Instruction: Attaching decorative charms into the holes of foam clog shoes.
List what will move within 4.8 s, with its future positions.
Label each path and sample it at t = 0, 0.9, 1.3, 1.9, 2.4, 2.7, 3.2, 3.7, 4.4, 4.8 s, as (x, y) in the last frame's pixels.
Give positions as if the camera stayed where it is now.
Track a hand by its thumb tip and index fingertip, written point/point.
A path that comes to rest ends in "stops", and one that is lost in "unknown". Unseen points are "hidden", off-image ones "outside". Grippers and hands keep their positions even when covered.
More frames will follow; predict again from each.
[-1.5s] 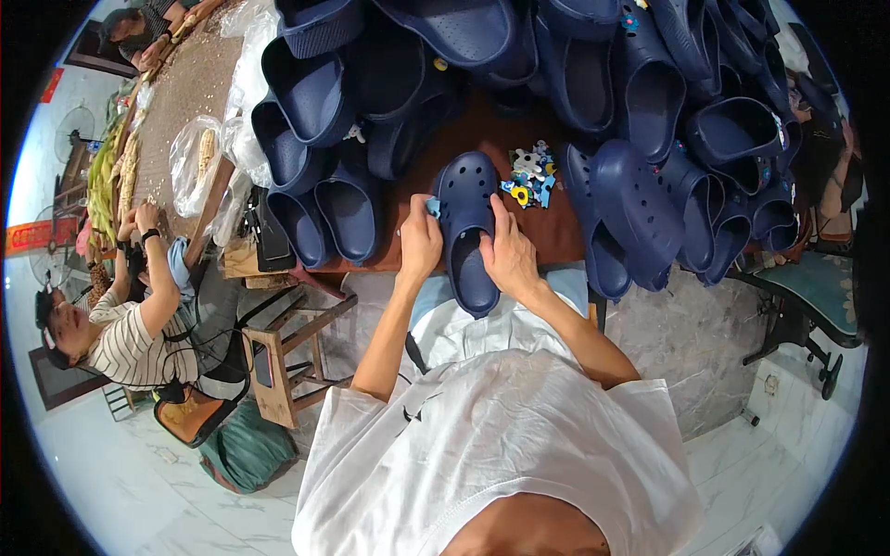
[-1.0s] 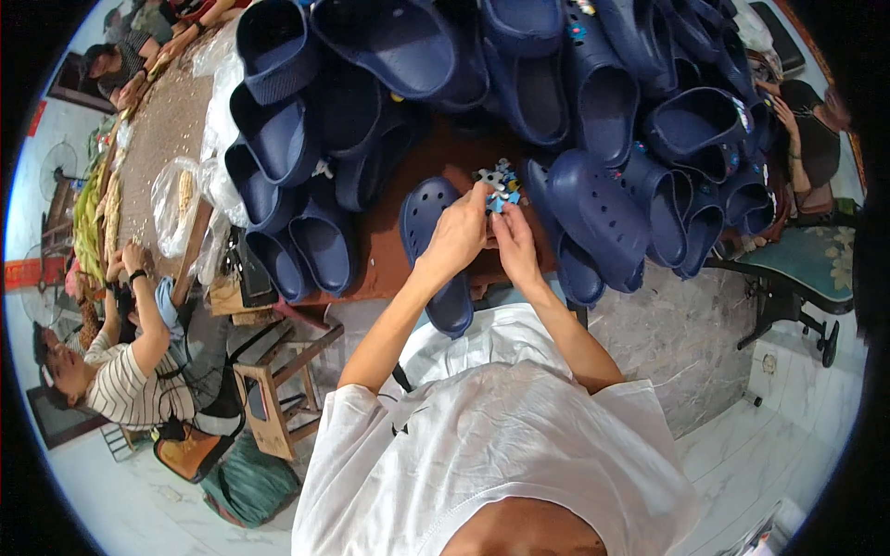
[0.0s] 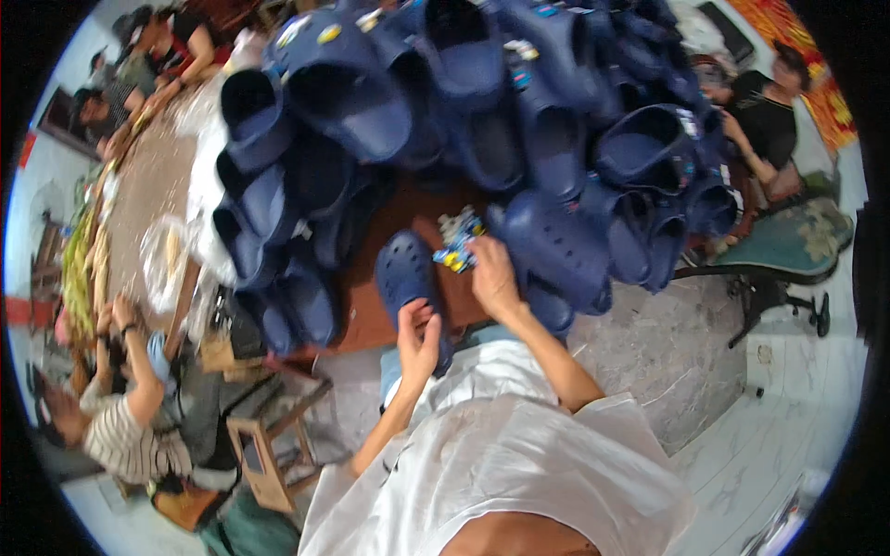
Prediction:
left hand: (435, 319)/(423, 305) (397, 289)/(416, 283) (394, 290)/(419, 288) (402, 289)/(429, 293) (411, 286)/(420, 306) (410, 289)/(426, 299) (410, 289)/(417, 304) (408, 291)/(417, 299) (405, 289)/(419, 293) (408, 283)/(415, 284)
right hand: (481, 263)/(471, 247) (430, 317)/(430, 295) (426, 322)/(426, 295) (433, 320)/(435, 293) (437, 318)/(435, 289) (439, 319)/(437, 284) (529, 187)/(554, 133) (494, 216)/(494, 177) (426, 322)/(415, 282) (467, 324)/(462, 308)

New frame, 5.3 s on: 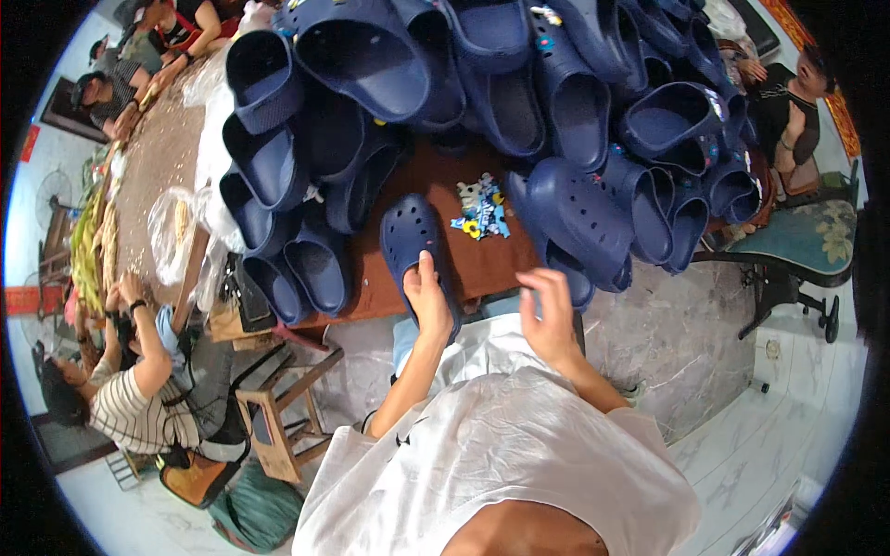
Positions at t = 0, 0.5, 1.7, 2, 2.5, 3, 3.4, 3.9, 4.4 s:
navy foam clog: (416, 257) (412, 265) (419, 262) (421, 263) (416, 261) (418, 271) (416, 272) (404, 273) (404, 281)
white cartoon dog charm: hidden hidden hidden hidden hidden (468, 190) (426, 226) (424, 234) (424, 242)
left hand: (423, 253)/(427, 249) (415, 270)/(418, 261) (422, 255)/(424, 250) (423, 253)/(423, 247) (415, 264)/(417, 253) (425, 271)/(425, 262) (437, 275)/(436, 263) (425, 285)/(423, 280) (428, 289)/(426, 290)
right hand: (532, 293)/(529, 273) (491, 243)/(485, 218) (434, 123)/(435, 88) (381, 51)/(391, 17) (473, 193)/(467, 187) (471, 199)/(474, 185) (438, 222)/(437, 218) (428, 233)/(430, 213) (430, 239)/(422, 216)

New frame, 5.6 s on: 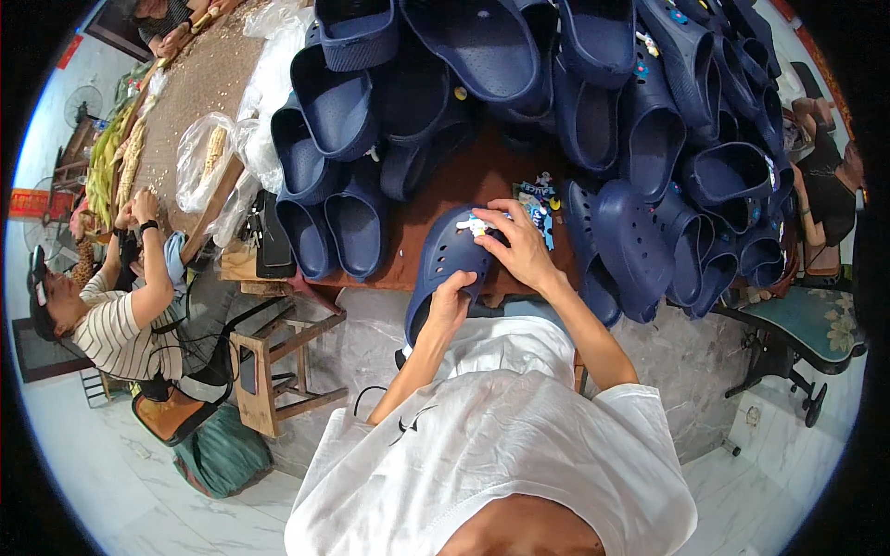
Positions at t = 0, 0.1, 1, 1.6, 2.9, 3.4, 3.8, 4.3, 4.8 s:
long blue lettering charm: hidden hidden hidden hidden hidden (521, 218) (512, 222) (487, 243) (484, 247)
left hand: (470, 274)/(469, 256) (467, 280)/(466, 263) (461, 284)/(460, 263) (454, 251)/(459, 244) (437, 245)/(454, 243) (468, 263)/(465, 250) (464, 257)/(466, 251) (471, 265)/(473, 259) (478, 271)/(474, 258)
right hand: (481, 242)/(480, 213) (475, 246)/(475, 220) (474, 240)/(480, 226) (514, 199)/(520, 183) (538, 219)/(534, 206) (533, 238)/(532, 221) (531, 248)/(529, 236) (490, 270)/(491, 258) (489, 271)/(487, 260)

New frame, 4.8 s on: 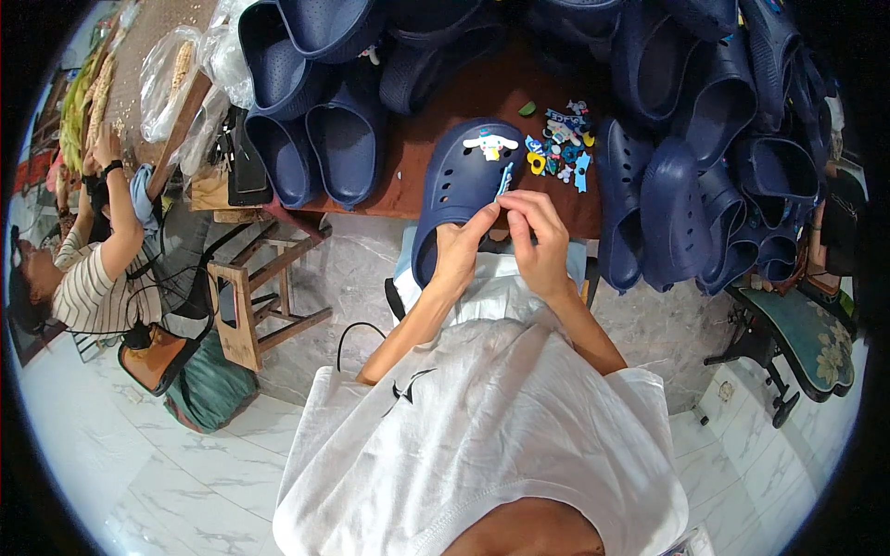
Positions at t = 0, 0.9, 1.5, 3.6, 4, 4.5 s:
long blue lettering charm: (503, 182) (514, 197) (499, 194) (499, 186) (499, 192) (496, 195)
left hand: (492, 209)/(487, 191) (505, 223)/(489, 200) (493, 218)/(491, 198) (495, 205)/(486, 187) (461, 198)/(473, 191) (472, 205)/(468, 191)
right hand: (507, 213)/(507, 200) (515, 198)/(520, 189) (501, 198)/(511, 193) (505, 192)/(510, 199) (551, 170)/(555, 159) (552, 174)/(560, 170)

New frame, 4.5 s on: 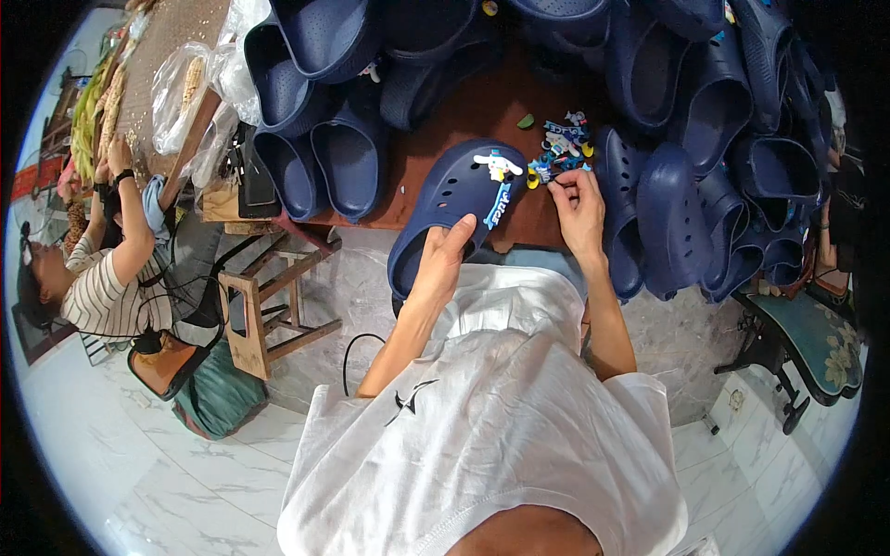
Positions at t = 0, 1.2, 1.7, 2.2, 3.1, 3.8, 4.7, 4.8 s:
navy foam clog: (453, 213) (443, 204) (446, 208) (447, 207) (462, 197) (470, 199) stops
white cartoon dog charm: (498, 165) hidden hidden hidden (504, 150) (511, 153) stops
long blue lettering charm: (496, 207) hidden hidden hidden (504, 192) (512, 192) stops
small teal planet charm: (553, 178) (479, 195) (475, 195) (479, 199) (451, 179) (460, 184) stops
left hand: (472, 217)/(469, 204) (494, 228)/(493, 208) (491, 227)/(492, 212) (494, 230)/(490, 207) (467, 208)/(467, 196) (482, 214)/(475, 195) (485, 213)/(480, 193) (488, 213)/(482, 192)
right hand: (553, 185)/(560, 181) (488, 196)/(483, 185) (483, 199)/(483, 190) (487, 205)/(486, 195) (547, 208)/(547, 189) (529, 164)/(535, 140) (510, 170)/(526, 148) (513, 172)/(528, 147)

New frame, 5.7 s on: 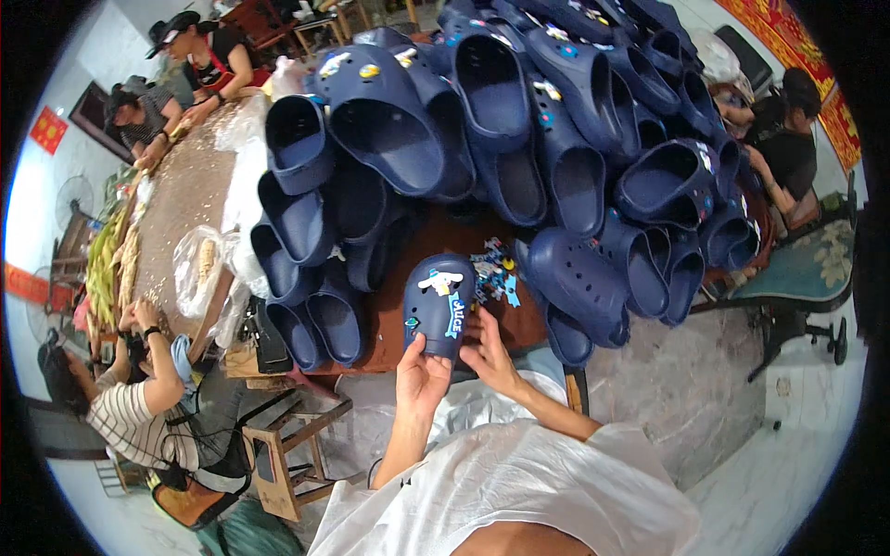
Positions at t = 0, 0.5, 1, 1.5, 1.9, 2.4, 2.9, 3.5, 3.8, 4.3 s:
navy foam clog: (437, 313) (459, 302) (432, 312) (415, 294) (499, 237) (669, 114) (652, 107) stops
white cartoon dog charm: (441, 281) (470, 248) (416, 256) (401, 230) (492, 152) (683, 69) hidden hidden hidden hidden
long blue lettering charm: (455, 316) (492, 286) (450, 285) (433, 262) (536, 192) hidden hidden hidden hidden hidden
small teal planet charm: (412, 321) (440, 302) (407, 315) (386, 294) (475, 234) hidden hidden hidden hidden hidden
plain navy foam clog: (578, 284) (578, 284) (578, 284) (578, 284) (578, 284) (578, 284) (578, 284) (578, 284) (582, 281) (482, 309)
left hand: (417, 335)/(423, 323) (469, 336)/(475, 318) (406, 373)/(376, 354) (416, 359)/(393, 329) (480, 350)/(464, 306) (494, 361)/(497, 340) (502, 360)/(507, 341) (502, 366)/(509, 347) (504, 367)/(511, 350) (454, 354)/(439, 328)
right hand: (457, 352)/(477, 308) (475, 372)/(479, 336) (454, 379)/(455, 346) (443, 387)/(452, 331) (533, 350)/(546, 307) (671, 153)/(658, 157) (644, 143)/(639, 148) (637, 247)/(650, 228) (620, 299)/(617, 293) (497, 343)/(495, 336)

